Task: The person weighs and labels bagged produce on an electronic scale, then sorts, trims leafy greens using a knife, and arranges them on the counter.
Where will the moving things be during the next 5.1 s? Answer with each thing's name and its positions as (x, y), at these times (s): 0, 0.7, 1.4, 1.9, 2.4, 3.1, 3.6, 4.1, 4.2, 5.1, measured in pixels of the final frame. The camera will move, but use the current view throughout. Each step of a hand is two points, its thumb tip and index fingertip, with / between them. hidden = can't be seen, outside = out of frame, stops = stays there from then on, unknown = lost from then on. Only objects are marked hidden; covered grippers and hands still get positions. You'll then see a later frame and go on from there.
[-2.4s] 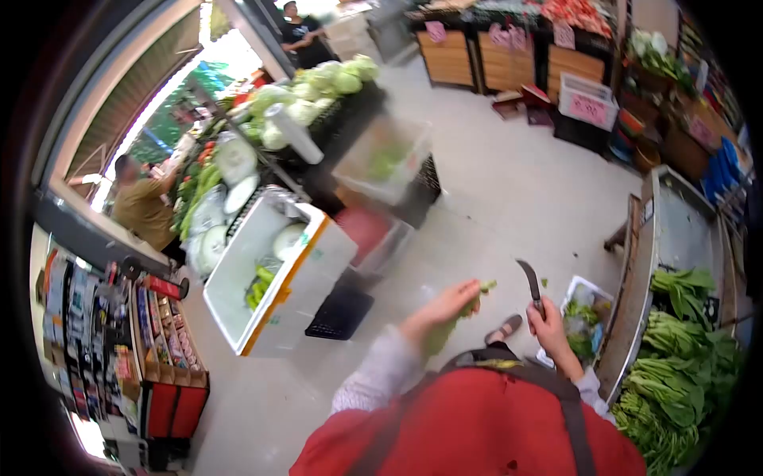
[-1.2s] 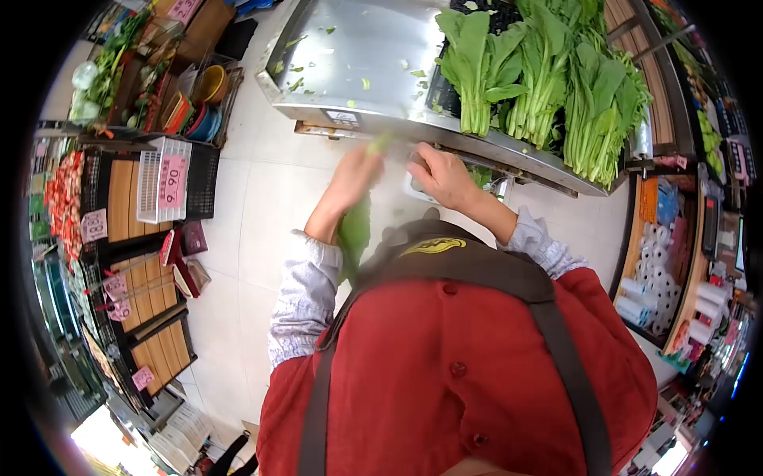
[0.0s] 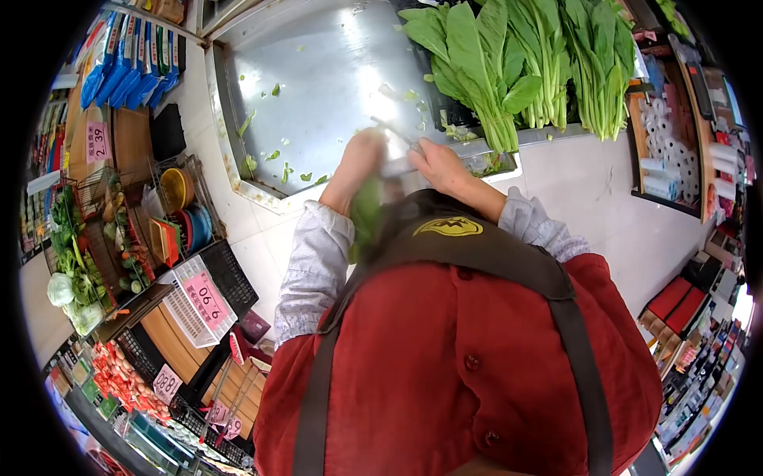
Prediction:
curved knife: (402, 136) (451, 125) (556, 124) (580, 121) (623, 133) (655, 134) (648, 144) (570, 58) (518, 44) (410, 102)
leafy green stalk: (366, 205) (290, 148) (315, 94) stops
leafy green stalk: hidden hidden hidden hidden (606, 75) (629, 78) (638, 48) (465, 114) (420, 141) (346, 170)
left hand: (380, 132)/(382, 143) (369, 135)/(368, 128) (361, 120)/(369, 113) (442, 97)/(448, 87) (564, 135)/(565, 131) (621, 120)/(612, 113) (652, 117)/(650, 97) (541, 126)/(554, 86) (487, 129)/(473, 90) (402, 113)/(381, 111)
right hand: (411, 153)/(424, 154) (459, 145)/(469, 148) (540, 135)/(545, 132) (568, 122)/(580, 129) (613, 128)/(619, 133) (632, 134)/(641, 130) (620, 140)/(632, 135) (562, 103)/(554, 93) (520, 87)/(510, 86) (422, 116)/(431, 117)

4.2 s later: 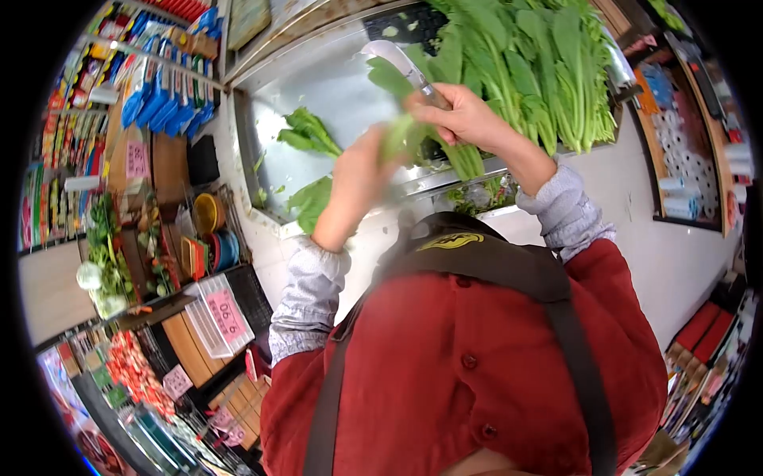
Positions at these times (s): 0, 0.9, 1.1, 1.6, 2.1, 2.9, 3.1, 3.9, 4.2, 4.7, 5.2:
curved knife: (412, 74) (364, 141) (368, 139) (392, 158) (426, 147) (603, 136) (608, 135) (626, 131) (628, 141) (620, 139) (663, 145)
leafy green stalk: (352, 173) (320, 202) (319, 199) (311, 173) (304, 126) (304, 134) stops
leafy green stalk: hidden hidden hidden hidden hidden hidden hidden (589, 82) (590, 82) (584, 81) (622, 85)
left hand: (405, 156)/(389, 123) (358, 151)/(343, 151) (361, 149)/(347, 149) (344, 129)/(333, 125) (338, 159)/(350, 157) (331, 173)/(346, 148) (332, 177)/(348, 150) (364, 161)/(371, 126) (393, 135)/(400, 105) (544, 133)/(557, 119) (570, 141)/(588, 124)
right hand: (418, 112)/(417, 113) (372, 152)/(385, 152) (375, 152)/(387, 152) (392, 164)/(405, 172) (426, 156)/(436, 166) (576, 130)/(593, 145) (580, 136)/(593, 144) (604, 138)/(617, 143) (609, 138)/(612, 144) (604, 140)/(606, 140) (644, 146)/(649, 145)

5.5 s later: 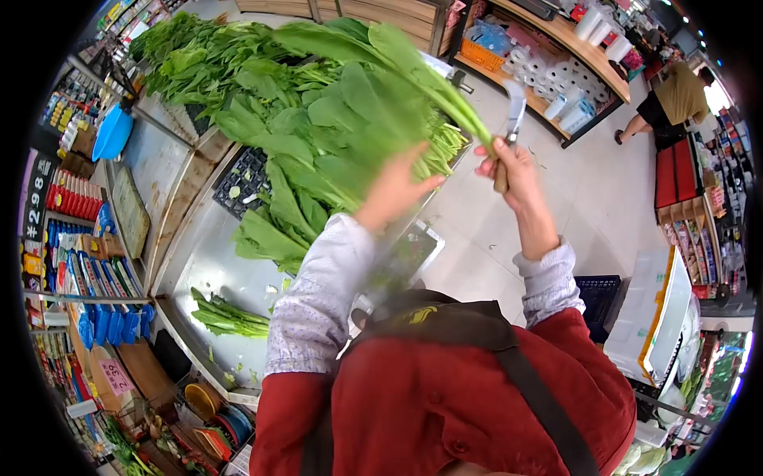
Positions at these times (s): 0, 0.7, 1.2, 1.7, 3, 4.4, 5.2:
curved knife: (513, 129) (307, 240) (254, 304) (277, 294) (294, 295) (439, 167) (457, 55)
leafy green stalk: (405, 69) (232, 278) (237, 383) (274, 374) (222, 363) (233, 322) (217, 326)
leafy green stalk: hidden hidden hidden hidden hidden (382, 124) (369, 54)
single green leaf: hidden hidden hidden (263, 289) (250, 277) stops
left hand: (440, 182)/(428, 151) (268, 293)/(262, 287) (272, 350)/(250, 342) (288, 332)/(286, 325) (264, 330)/(260, 323) (269, 321)/(265, 309) (316, 248)/(310, 228)
right hand: (497, 140)/(487, 141) (305, 266)/(310, 267) (267, 326)/(273, 321) (273, 307)/(289, 305) (299, 307)/(316, 304) (425, 181)/(440, 173) (430, 82)/(448, 83)

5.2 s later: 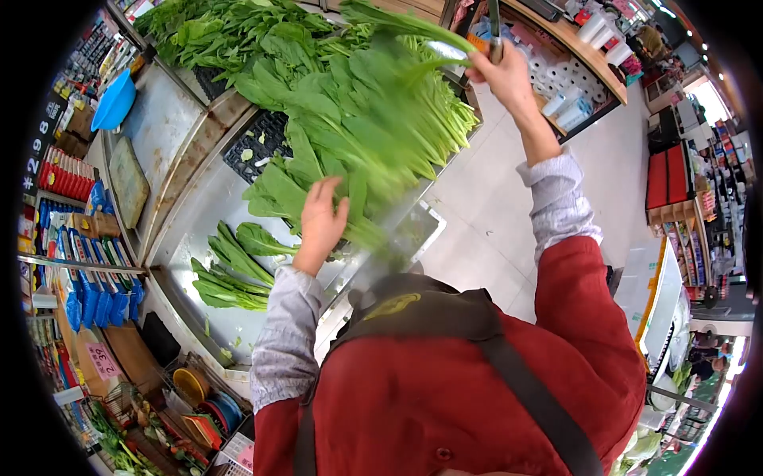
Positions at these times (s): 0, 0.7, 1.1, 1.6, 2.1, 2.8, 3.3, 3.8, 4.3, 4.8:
curved knife: (495, 33) (279, 127) (265, 252) (275, 249) (287, 236) hidden hidden (397, 160) (468, 125) (462, 137)
leafy green stalk: (411, 25) (289, 253) (274, 310) (279, 299) (238, 261) (187, 319) (207, 279) (228, 278) stops
leafy green stalk: hidden hidden hidden hidden hidden hidden hidden hidden (418, 84) (387, 104)
left hand: (344, 199)/(340, 179) (291, 206)/(281, 181) (259, 268)/(252, 264) (266, 266)/(259, 266) (239, 247)/(233, 243) (235, 325)/(248, 312) (255, 301)/(266, 292) (260, 301)/(266, 281) (284, 286)/(283, 267) (396, 200)/(402, 175)
right hand: (470, 52)/(484, 55) (286, 167)/(295, 159) (272, 268)/(290, 264) (279, 262)/(296, 259) (294, 248)/(310, 249) (282, 270)/(278, 266) (274, 242)/(281, 235) (382, 174)/(394, 170) (458, 136)/(472, 133) (447, 159)/(454, 161)

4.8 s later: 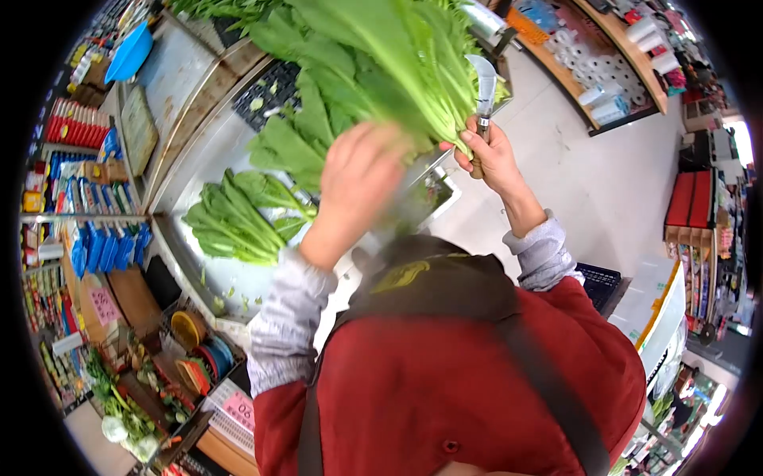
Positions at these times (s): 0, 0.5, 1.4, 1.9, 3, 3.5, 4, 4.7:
curved knife: (484, 107) (326, 142) (303, 210) (309, 214) (423, 126) (484, 109) (542, 100) (327, 160)
leafy green stalk: (399, 59) (250, 216) (266, 290) (262, 280) (219, 225) stops
leafy green stalk: hidden hidden hidden hidden hidden (448, 55) (462, 31) (243, 183)
single green leaf: hidden (271, 149) (258, 161) (258, 158) (256, 179) (256, 179) (256, 179) hidden
left hand: (396, 167)/(405, 140) (305, 212)/(310, 186) (294, 229)/(291, 228) (286, 219)/(281, 216) (262, 255)/(272, 231) (265, 253)/(271, 225) (291, 211)/(296, 184) (302, 207)/(306, 189)
right hand: (464, 129)/(472, 132) (323, 176)/(328, 169) (310, 233)/(324, 227) (312, 229)/(327, 228) (408, 148)/(422, 152) (470, 115)/(485, 115) (522, 104)/(526, 107) (350, 176)/(347, 192)

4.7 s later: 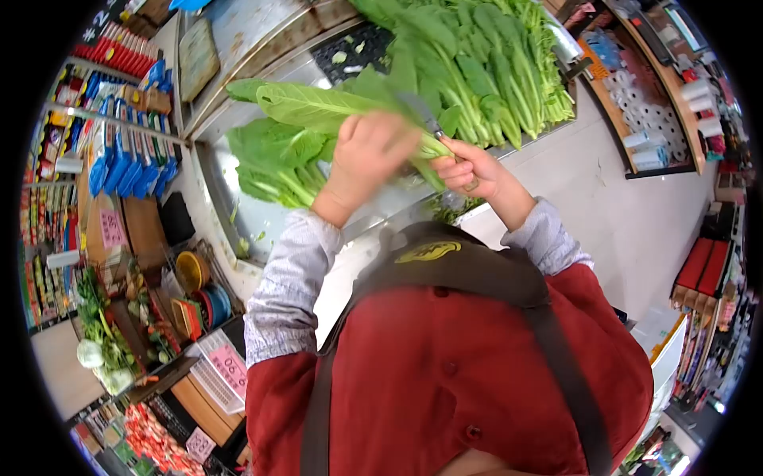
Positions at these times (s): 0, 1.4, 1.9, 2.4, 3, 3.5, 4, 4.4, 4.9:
curved knife: (427, 119) (346, 150) (350, 176) (374, 184) (389, 177) (463, 155) (522, 140) (554, 126) (407, 125)
leafy green stalk: (340, 113) (287, 236) (289, 224) (283, 210) (271, 159) stops
leafy green stalk: hidden hidden hidden hidden hidden hidden (507, 82) (521, 76) (344, 109)
left hand: (400, 152)/(415, 134) (324, 186)/(324, 188) (335, 177)/(334, 182) (319, 162)/(314, 157) (308, 190)/(321, 187) (325, 202)/(328, 177) (325, 195)/(316, 174) (328, 183)/(319, 168) (366, 170)/(366, 148)
right hand: (445, 140)/(438, 154) (344, 171)/(355, 167) (348, 188)/(361, 187) (373, 197)/(382, 196) (389, 192)/(402, 196) (450, 151)/(459, 155) (511, 142)/(525, 140) (533, 136)/(538, 137) (396, 151)/(395, 148)

